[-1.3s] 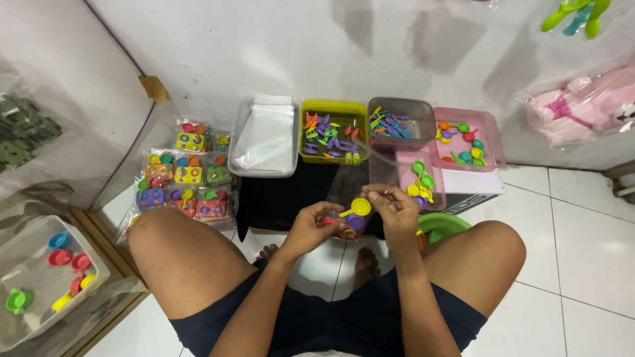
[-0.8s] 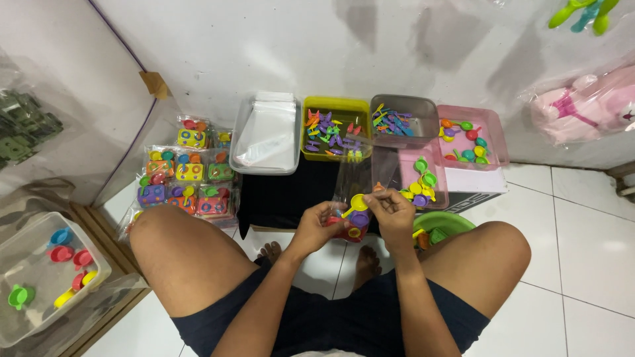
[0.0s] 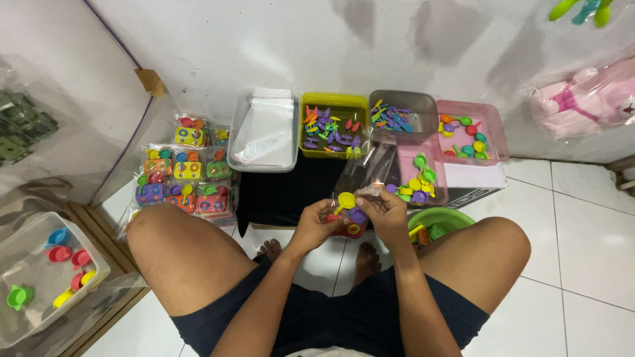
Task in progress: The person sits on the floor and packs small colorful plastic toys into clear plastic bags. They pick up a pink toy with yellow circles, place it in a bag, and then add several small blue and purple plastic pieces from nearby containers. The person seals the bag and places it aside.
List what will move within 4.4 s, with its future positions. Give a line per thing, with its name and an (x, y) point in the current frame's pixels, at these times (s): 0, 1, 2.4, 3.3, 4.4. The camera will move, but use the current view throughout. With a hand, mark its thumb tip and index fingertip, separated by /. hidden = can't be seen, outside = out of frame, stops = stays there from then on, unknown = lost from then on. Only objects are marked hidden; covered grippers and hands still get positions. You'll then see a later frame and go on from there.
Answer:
clear plastic bag of colorful toys: (352, 203) (355, 204) (343, 189) (338, 187) (338, 200)
left hand: (348, 224)/(345, 204) (343, 211)/(348, 203) (323, 193)/(316, 180) (323, 195)/(322, 184) (321, 197)/(321, 188)
right hand: (355, 201)/(358, 193) (361, 195)/(361, 192) (366, 192)/(374, 187) (358, 194)/(360, 185) (358, 196)/(358, 189)

